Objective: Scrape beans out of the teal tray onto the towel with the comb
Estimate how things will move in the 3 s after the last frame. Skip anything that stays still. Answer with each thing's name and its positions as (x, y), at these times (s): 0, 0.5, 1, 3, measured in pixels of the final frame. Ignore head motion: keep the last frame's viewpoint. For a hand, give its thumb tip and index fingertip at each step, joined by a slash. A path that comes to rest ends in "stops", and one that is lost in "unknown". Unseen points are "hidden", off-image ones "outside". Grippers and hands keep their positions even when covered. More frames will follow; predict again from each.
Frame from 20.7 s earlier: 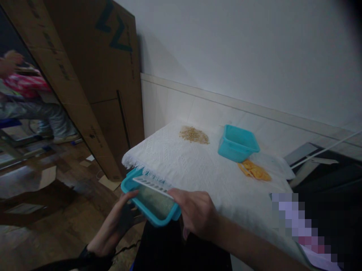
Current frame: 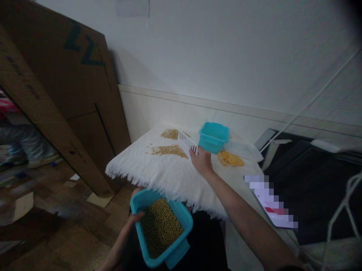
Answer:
teal tray with beans: hidden (158, 224) (152, 222) (150, 217)
white slotted plastic comb: (188, 143) (192, 143) (210, 157) (183, 165)
right hand: (191, 150)/(191, 152) (197, 145)/(199, 146) (214, 162)/(216, 166) (189, 171)/(190, 174)

